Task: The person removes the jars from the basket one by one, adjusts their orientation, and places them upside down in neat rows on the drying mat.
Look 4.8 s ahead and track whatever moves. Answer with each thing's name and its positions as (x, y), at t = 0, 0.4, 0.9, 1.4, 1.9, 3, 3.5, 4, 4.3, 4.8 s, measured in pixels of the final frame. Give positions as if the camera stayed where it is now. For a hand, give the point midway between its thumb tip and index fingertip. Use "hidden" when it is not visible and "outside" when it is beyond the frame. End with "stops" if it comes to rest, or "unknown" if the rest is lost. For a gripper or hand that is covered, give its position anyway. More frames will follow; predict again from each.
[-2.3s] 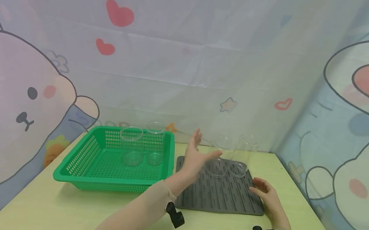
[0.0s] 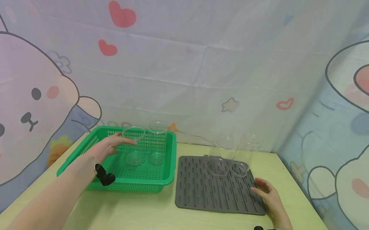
wide clear plastic jar: (134, 146) (134, 146) (135, 146) (130, 144) (125, 142) (151, 141) (160, 149) (176, 159) (181, 163) (182, 163)
left hand: (130, 136) (132, 136) (136, 136) (132, 133) (127, 129) (155, 136) (173, 148) (190, 159) (194, 162) (197, 164)

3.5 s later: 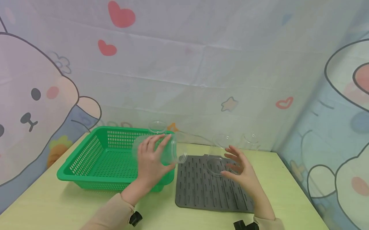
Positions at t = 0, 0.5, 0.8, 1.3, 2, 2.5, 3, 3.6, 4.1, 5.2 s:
wide clear plastic jar: (160, 149) (176, 158) (181, 162) (182, 163) (185, 161) (193, 154) (193, 154) (192, 153) (191, 153) (189, 152)
left hand: (173, 148) (189, 158) (194, 162) (196, 164) (201, 170) (176, 147) (159, 139) (168, 147) (169, 145) (166, 139)
right hand: (221, 155) (208, 159) (202, 161) (200, 162) (203, 161) (209, 157) stops

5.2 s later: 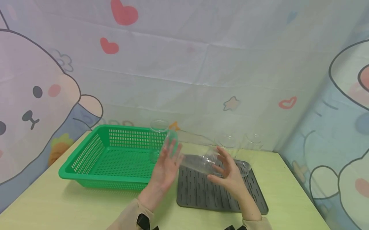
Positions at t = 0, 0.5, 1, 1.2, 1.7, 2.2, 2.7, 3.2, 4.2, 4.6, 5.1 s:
wide clear plastic jar: (191, 152) (188, 149) (193, 147) (195, 147) (196, 148) (199, 152) stops
left hand: (168, 139) (175, 135) (188, 136) (191, 136) (194, 138) (197, 140) (198, 141) (198, 139) (197, 138) (197, 136) (189, 125)
right hand: (210, 158) (219, 158) (230, 160) (234, 161) (245, 165) (250, 170) (252, 173) (251, 174) stops

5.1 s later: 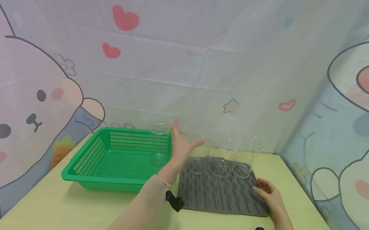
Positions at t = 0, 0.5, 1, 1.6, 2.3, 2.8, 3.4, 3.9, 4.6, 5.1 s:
tall slim clear plastic jar: (160, 144) (160, 144) (160, 144) (160, 144) (159, 143) (158, 142) (154, 139) (158, 139) (166, 148) (175, 156)
left hand: (189, 127) (172, 120) (157, 126) unknown
right hand: (249, 177) (249, 177) (250, 178) (249, 178) (249, 178) (249, 178) (249, 173) (245, 162) (229, 155) (211, 159)

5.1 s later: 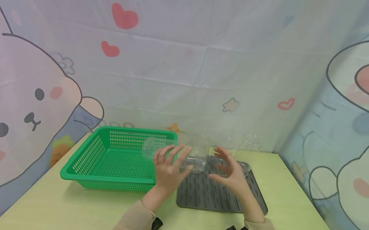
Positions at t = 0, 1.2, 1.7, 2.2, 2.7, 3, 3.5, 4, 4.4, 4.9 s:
tall slim clear plastic jar: (175, 155) (181, 161) (189, 156) (196, 152) (196, 152) (195, 152) (194, 152) (193, 153) (193, 153) (199, 161)
left hand: (190, 153) (197, 162) (194, 159) (164, 137) (163, 139) (168, 138) (169, 141) (172, 143) (172, 142) (178, 145)
right hand: (210, 158) (204, 160) (210, 158) (217, 156) (218, 156) (218, 156) (216, 157) (216, 157) (217, 157) (230, 158)

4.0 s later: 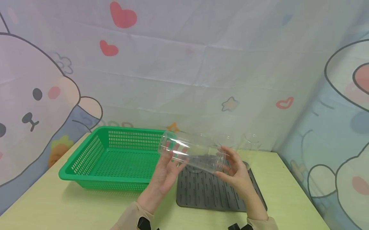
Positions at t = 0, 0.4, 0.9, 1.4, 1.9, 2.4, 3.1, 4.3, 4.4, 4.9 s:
tall slim clear plastic jar: (192, 153) (193, 153) (198, 160) (206, 158) (217, 157) (229, 157) (244, 171) (254, 179) stops
left hand: (171, 142) (172, 142) (178, 144) (190, 144) (208, 143) (220, 145) (238, 159) (250, 162) (251, 162) (254, 162)
right hand: (215, 156) (216, 156) (230, 157) (247, 162) (252, 167) (253, 171) (252, 177) stops

